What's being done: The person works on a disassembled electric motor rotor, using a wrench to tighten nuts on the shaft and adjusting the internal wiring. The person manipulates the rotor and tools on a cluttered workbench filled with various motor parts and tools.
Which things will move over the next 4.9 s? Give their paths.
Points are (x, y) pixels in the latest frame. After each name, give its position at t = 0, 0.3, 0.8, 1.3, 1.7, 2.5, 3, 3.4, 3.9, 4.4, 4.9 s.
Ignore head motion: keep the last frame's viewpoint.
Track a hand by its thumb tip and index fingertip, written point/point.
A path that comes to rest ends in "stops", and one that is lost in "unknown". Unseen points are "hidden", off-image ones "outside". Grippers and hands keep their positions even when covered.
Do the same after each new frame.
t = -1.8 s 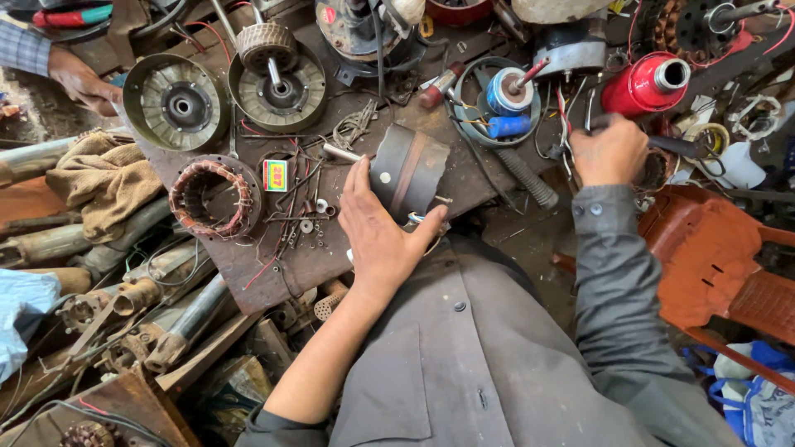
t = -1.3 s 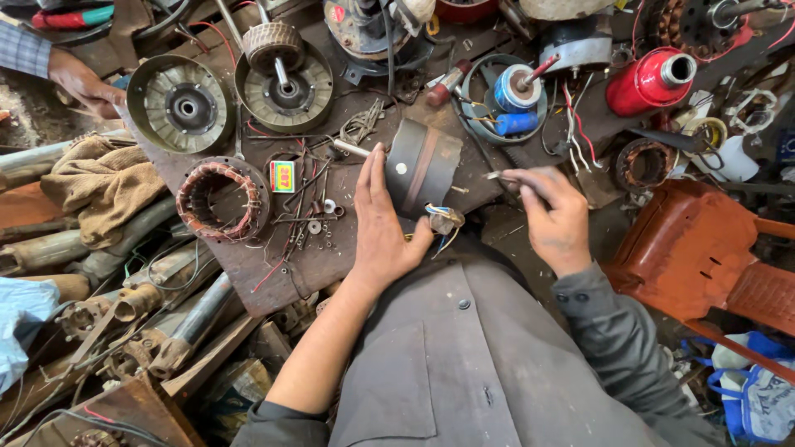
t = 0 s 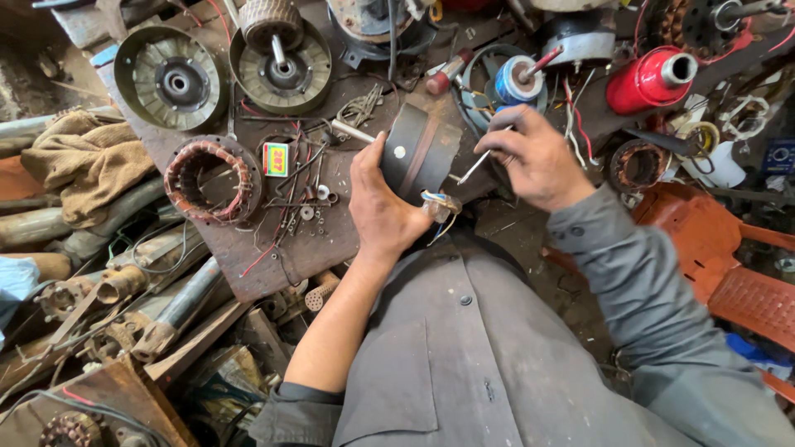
small silver wrench: (479, 163) (475, 179) (497, 166) (466, 187) (494, 160) (476, 177) (475, 176) (478, 166) (492, 150) (478, 146) (477, 165)
right hand: (495, 154)/(482, 146) (484, 184)/(477, 162) (525, 158)/(523, 156) (476, 204)/(467, 229) (525, 111)/(524, 120) (486, 139)/(489, 166) (490, 128)/(495, 129) (493, 110)/(497, 116) (471, 170)/(478, 161) (484, 151)/(464, 166) (505, 164)/(480, 156)

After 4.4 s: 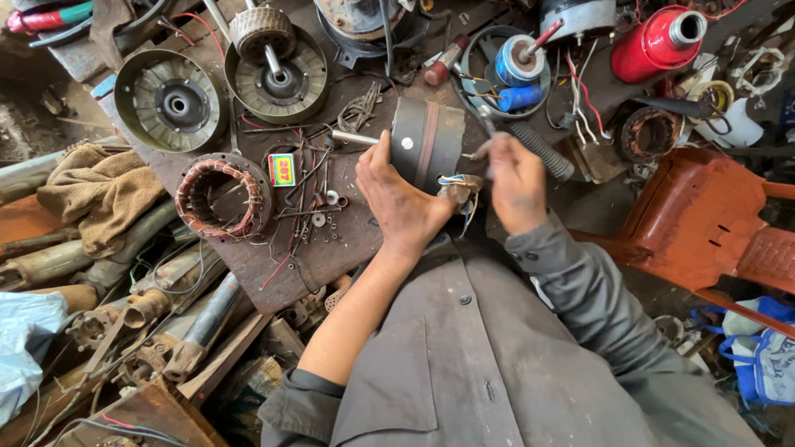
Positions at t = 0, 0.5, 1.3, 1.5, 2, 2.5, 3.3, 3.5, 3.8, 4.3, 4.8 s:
small silver wrench: (491, 134) (492, 154) (480, 152) (477, 155) (480, 158) (482, 153) (491, 181) (495, 140) (487, 173) (485, 151) (491, 166)
right hand: (498, 139)/(478, 156) (520, 150)/(494, 144) (504, 151)/(483, 141) (501, 151)/(479, 140) (515, 150)/(475, 145) (511, 149)/(480, 145) (500, 200)/(504, 169) (516, 101)/(511, 111) (495, 191)/(496, 188) (496, 103)/(492, 125) (518, 137)/(535, 167)

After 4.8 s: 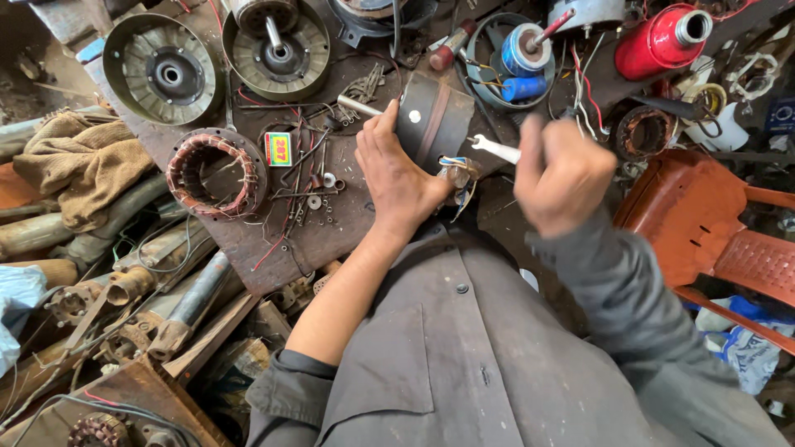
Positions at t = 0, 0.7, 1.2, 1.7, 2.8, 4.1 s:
small silver wrench: (499, 150) (500, 134) (485, 153) (504, 129) (490, 132) (496, 135)
right hand: (530, 122)/(544, 154) (540, 74)/(537, 62) (487, 169)/(489, 148) (484, 136)/(490, 134) (476, 127)/(478, 136) (477, 140)/(485, 145)

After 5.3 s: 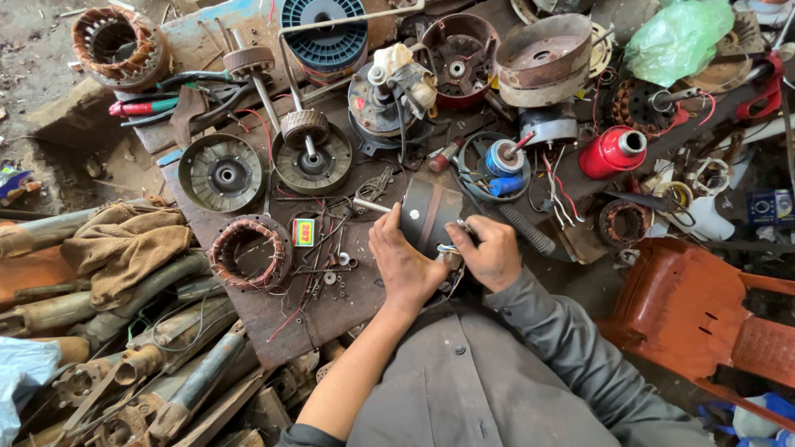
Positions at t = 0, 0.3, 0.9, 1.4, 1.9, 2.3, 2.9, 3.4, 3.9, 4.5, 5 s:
small silver wrench: (467, 228) (469, 229) (473, 218) (476, 216) (477, 213) (481, 216) (478, 203) (467, 218) (481, 228) (481, 226) (480, 236)
left hand: (448, 245)/(395, 204) (447, 241)/(395, 202) (452, 241)/(397, 200) (451, 240)/(396, 199) (455, 243)/(401, 200) (454, 243)/(401, 201) (452, 239)/(395, 196) (458, 244)/(400, 194) stops
right hand: (448, 225)/(468, 230) (449, 227)/(470, 228) (460, 217)/(467, 225) (462, 215)/(470, 222) (467, 214)/(473, 220) (467, 217)/(476, 221) (480, 207)/(478, 212) (485, 216)/(466, 207) (489, 227)/(477, 208) (491, 209)/(493, 200) (486, 246)/(479, 250)

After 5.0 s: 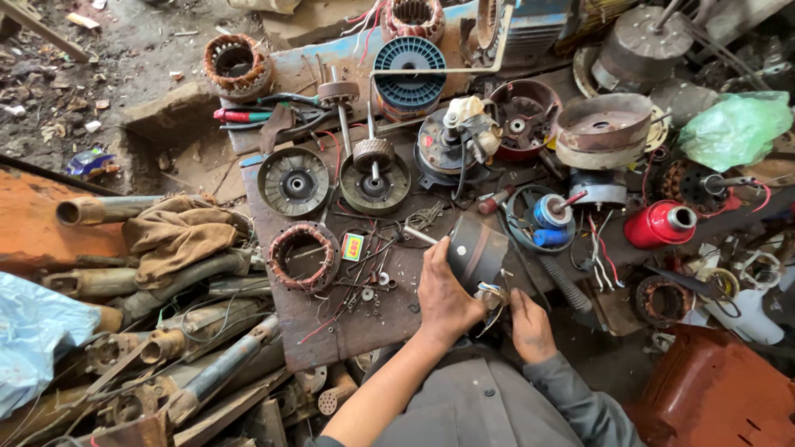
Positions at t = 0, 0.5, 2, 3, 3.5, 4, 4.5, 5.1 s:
grey cylindrical electric motor with shaft and wires: (477, 253) (477, 253) (461, 260) (461, 253) (458, 245) (464, 253) stops
small silver wrench: (509, 283) (508, 294) (514, 285) (501, 296) (494, 302) (509, 297) (497, 301) hidden
left hand: (494, 287)/(442, 237) (491, 286)/(444, 237) (471, 289)/(429, 239) (468, 282)/(427, 234) (463, 275)/(423, 227) (470, 280)/(429, 232) (469, 281)/(428, 233) (465, 286)/(424, 233)
right hand: (514, 293)/(506, 297) (506, 316)/(510, 327) (534, 286)/(526, 276) (515, 271)/(512, 262) (488, 317)/(496, 295) (530, 281)/(534, 293) (496, 309)/(505, 299) (520, 249)/(527, 238)

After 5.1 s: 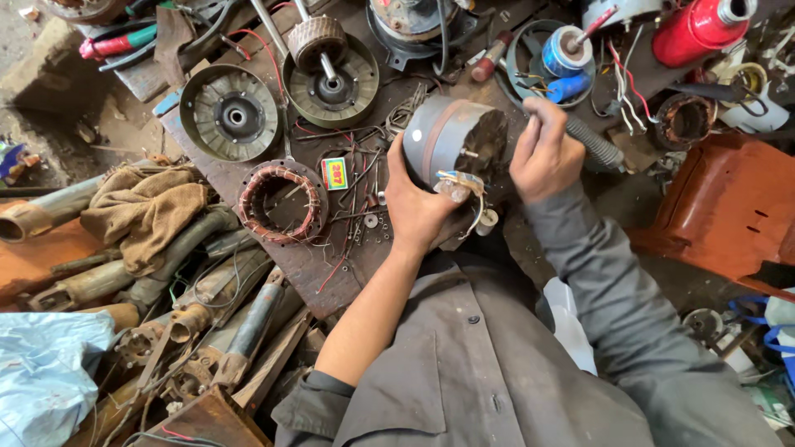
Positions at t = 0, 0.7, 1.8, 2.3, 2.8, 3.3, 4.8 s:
grey cylindrical electric motor with shaft and wires: (453, 143) (457, 127) (449, 145) (446, 148) (455, 153) (447, 157) (471, 171)
left hand: (469, 184)/(403, 131) (471, 170)/(404, 118) (459, 184)/(403, 140) (456, 186)/(400, 143) (464, 190)/(409, 146) (455, 186)/(394, 141) (460, 220)/(457, 146)
right hand: (530, 117)/(536, 100) (530, 136)/(540, 125) (516, 188)/(523, 166) (503, 184)/(510, 169) (506, 193)/(510, 179) (523, 182)/(514, 170) (448, 102)/(434, 97)

